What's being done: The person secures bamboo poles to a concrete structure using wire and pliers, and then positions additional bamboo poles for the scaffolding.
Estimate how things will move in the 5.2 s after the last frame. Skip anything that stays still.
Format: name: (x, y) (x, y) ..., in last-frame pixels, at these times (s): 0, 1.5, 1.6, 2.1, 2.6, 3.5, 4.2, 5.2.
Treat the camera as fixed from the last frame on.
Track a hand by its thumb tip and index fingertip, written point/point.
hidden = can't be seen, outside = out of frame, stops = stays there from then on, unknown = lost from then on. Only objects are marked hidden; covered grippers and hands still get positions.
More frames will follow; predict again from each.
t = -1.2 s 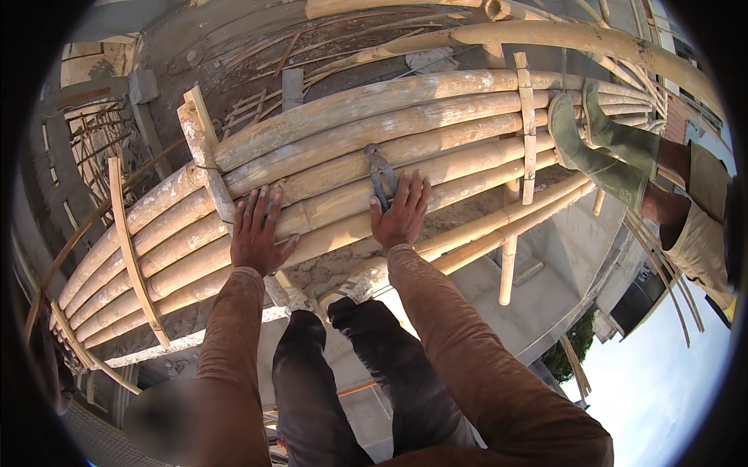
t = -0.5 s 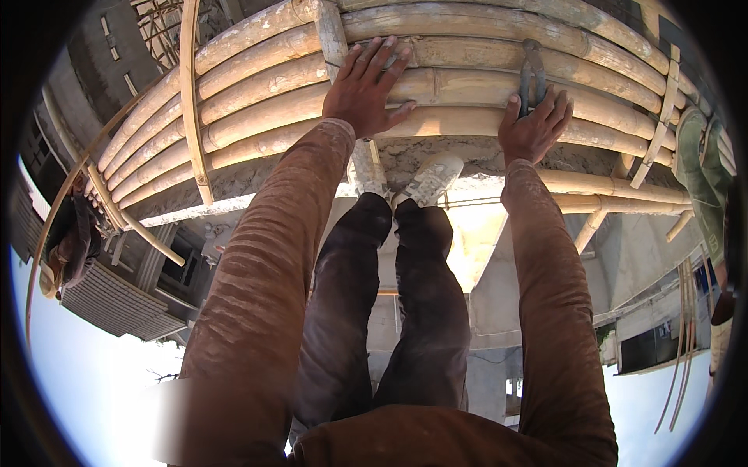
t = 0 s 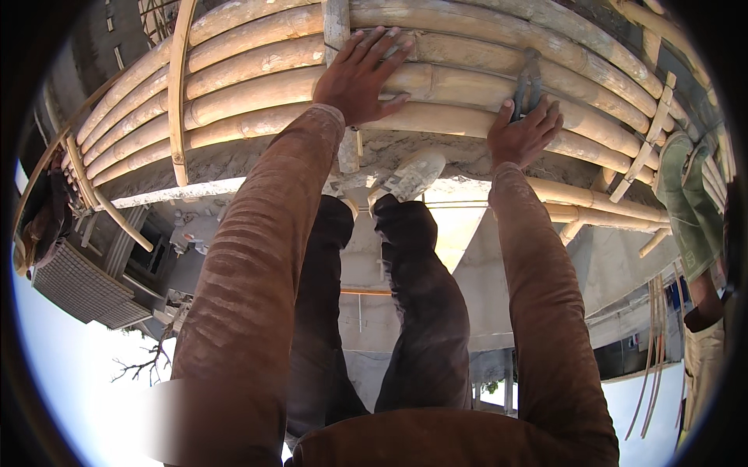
metal pliers: hidden (462, 53) (466, 51) (474, 54) (472, 58) (486, 64) hidden hidden
left hand: (407, 94)/(412, 45) (391, 74)/(376, 24) (393, 73)/(375, 21) (277, 112)/(223, 80) (277, 132)/(227, 84) (271, 129)/(231, 92) (287, 272)/(283, 260) (248, 301)/(263, 283)

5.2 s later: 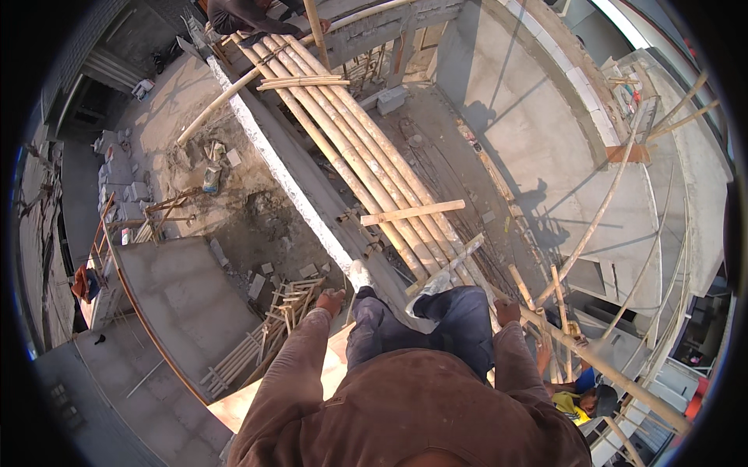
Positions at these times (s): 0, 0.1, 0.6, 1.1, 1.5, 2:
left hand: (349, 290)/(339, 292) (345, 290)/(335, 290) (331, 296)/(329, 293) (351, 261)/(349, 258) (355, 261)/(354, 259) (327, 267)/(324, 268)
right hand: (497, 302)/(501, 306) (496, 302)/(501, 306) (487, 295)/(495, 295) (461, 336)/(461, 344) (455, 337)/(459, 334) (469, 336)/(468, 331)

